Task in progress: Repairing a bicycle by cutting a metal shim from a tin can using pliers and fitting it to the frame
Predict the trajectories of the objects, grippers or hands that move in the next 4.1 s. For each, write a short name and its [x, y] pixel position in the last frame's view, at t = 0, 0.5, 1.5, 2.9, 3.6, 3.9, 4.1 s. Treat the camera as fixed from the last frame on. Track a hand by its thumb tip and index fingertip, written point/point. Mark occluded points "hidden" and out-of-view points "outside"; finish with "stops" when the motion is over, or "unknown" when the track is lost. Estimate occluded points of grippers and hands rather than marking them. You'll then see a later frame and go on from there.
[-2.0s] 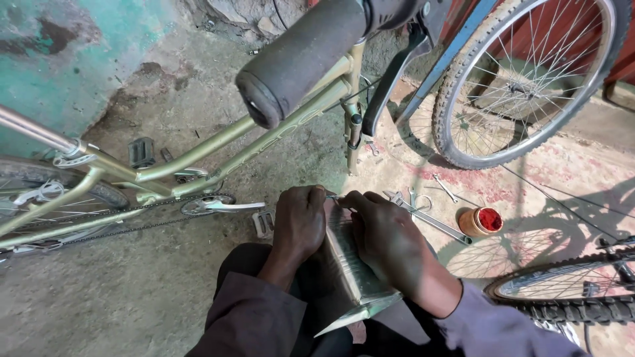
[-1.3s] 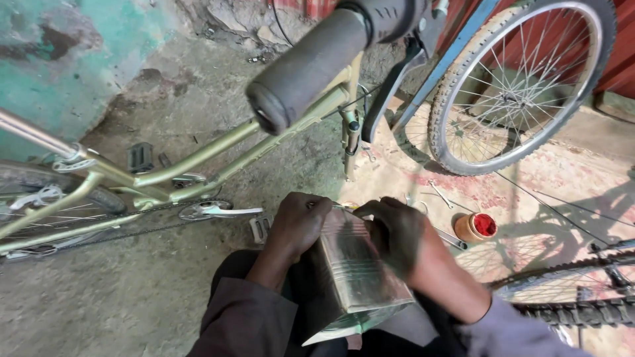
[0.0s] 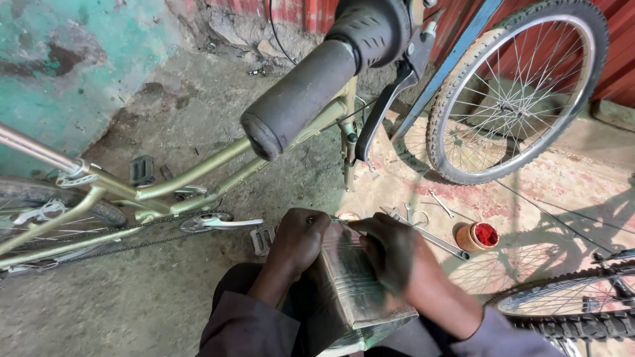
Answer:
rectangular tin can: [355, 286] [362, 285] [346, 286] [339, 282] [350, 283] [342, 287] [342, 287]
left hand: [326, 220]/[314, 243] [321, 220]/[323, 243] [329, 217]/[320, 243] [314, 213]/[312, 239] [317, 221]/[331, 219] [329, 221]/[338, 220] [321, 220]/[334, 215]
right hand: [358, 255]/[345, 250] [366, 223]/[356, 224] [354, 251]/[351, 249] [354, 231]/[343, 225] [369, 248]/[349, 235] [366, 247]/[349, 229] [353, 235]/[346, 226]

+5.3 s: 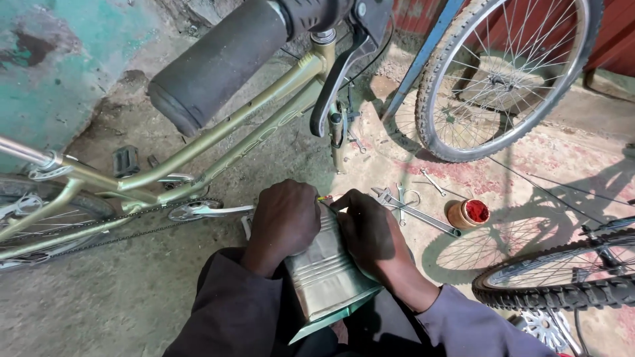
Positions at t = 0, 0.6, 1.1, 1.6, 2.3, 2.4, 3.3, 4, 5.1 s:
right hand: [344, 217]/[334, 209] [331, 187]/[332, 189] [352, 219]/[344, 210] [341, 194]/[339, 196] [345, 206]/[337, 199] [337, 201]/[336, 196] [341, 201]/[335, 195] [340, 213]/[331, 209] [351, 218]/[334, 210]

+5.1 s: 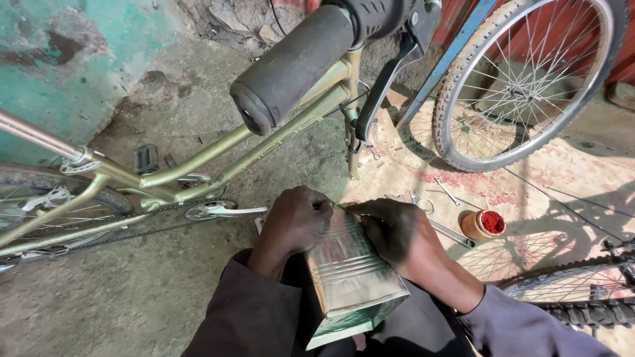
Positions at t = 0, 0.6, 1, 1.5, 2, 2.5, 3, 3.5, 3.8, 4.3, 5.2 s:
rectangular tin can: [352, 275] [351, 276] [353, 276] [352, 276] [352, 276] [354, 277] [353, 272] [352, 276] [355, 271] [352, 265] [333, 270]
thin metal nail: hidden hidden [339, 201] [343, 209] [343, 206] [342, 204] [333, 206] [332, 204] [331, 203] [338, 176] hidden
left hand: [326, 210]/[329, 219] [320, 209]/[323, 216] [322, 208]/[324, 214] [325, 209]/[329, 219] [322, 208]/[327, 214] [323, 211]/[329, 211] [314, 205]/[322, 204] [312, 214]/[322, 211] [309, 211]/[320, 208] [322, 205]/[331, 205] [324, 233]/[329, 234]
right hand: [371, 222]/[354, 214] [354, 207]/[346, 208] [342, 194]/[339, 191] [368, 226]/[353, 218] [367, 229]/[361, 226] [349, 197]/[345, 194] [364, 215]/[355, 210] [347, 217]/[346, 221] [337, 195]/[343, 194] [347, 177]/[347, 180] [328, 221]/[337, 221]

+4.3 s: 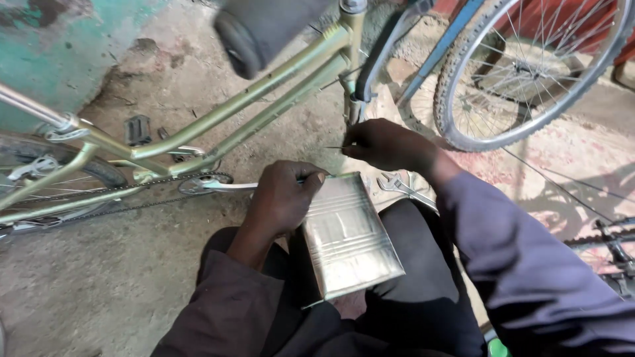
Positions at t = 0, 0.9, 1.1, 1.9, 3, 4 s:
rectangular tin can: [347, 236] [328, 242] [321, 241] [320, 198] [333, 211] [336, 207]
red-handled pliers: hidden hidden hidden [394, 131] [367, 133] [406, 118]
thin metal nail: [335, 148] hidden hidden [368, 167] [408, 144] [491, 120]
left hand: [319, 176]/[327, 176] [320, 204]/[325, 206] [312, 200]/[319, 201] [284, 141]/[296, 140] [322, 98]/[326, 121] [327, 141]/[328, 149]
right hand: [345, 149]/[345, 152] [325, 197]/[334, 197] [326, 188]/[332, 186] [399, 92]/[383, 101] [389, 145]/[394, 134] [472, 79]/[449, 68]

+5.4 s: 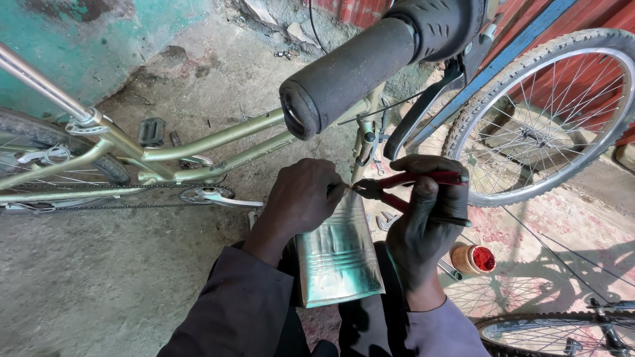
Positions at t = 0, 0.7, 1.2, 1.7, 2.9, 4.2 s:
rectangular tin can: [337, 250] [339, 250] [337, 248] [338, 249] [337, 249] [349, 266]
red-handled pliers: [395, 188] [390, 194] [391, 193] [391, 191] [386, 188] [401, 173]
thin metal nail: [449, 220] [455, 231] [460, 225] [466, 235] [440, 221] hidden
left hand: [346, 187]/[331, 197] [344, 186]/[333, 198] [342, 184]/[334, 197] [343, 185]/[336, 196] [338, 188]/[328, 202] [350, 200]/[346, 208]
right hand: [433, 177]/[416, 169] [445, 193]/[432, 159] [444, 178]/[458, 148] [474, 194]/[440, 169] [438, 175]/[413, 161] [484, 104]/[440, 116]

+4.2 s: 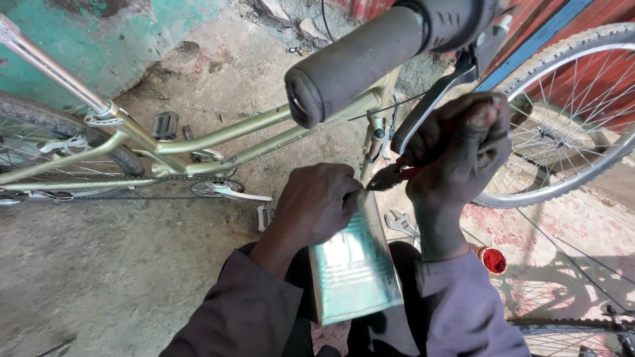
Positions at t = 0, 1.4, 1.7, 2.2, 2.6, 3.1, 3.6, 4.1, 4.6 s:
rectangular tin can: [353, 263] [351, 266] [358, 273] [357, 278] [355, 272] stops
red-handled pliers: [407, 170] [398, 218] [414, 222] [407, 187] [400, 206] [398, 224] [393, 223] [393, 218] [398, 216]
thin metal nail: hidden hidden [500, 282] hidden hidden hidden hidden [495, 265] [513, 280]
left hand: [356, 196]/[351, 204] [343, 194]/[346, 204] [357, 201]/[357, 209] [359, 208]/[358, 215] [342, 204]/[354, 199] [342, 202]/[355, 197] [344, 202]/[354, 197] [346, 204]/[353, 198] [341, 201]/[352, 199]
right hand: [494, 100]/[449, 112] [485, 261]/[456, 212] [495, 245]/[469, 209] [468, 97]/[442, 130] [483, 186]/[434, 164] [480, 251]/[444, 203] [493, 256]/[465, 208] [483, 234]/[460, 178] [511, 240]/[488, 208]

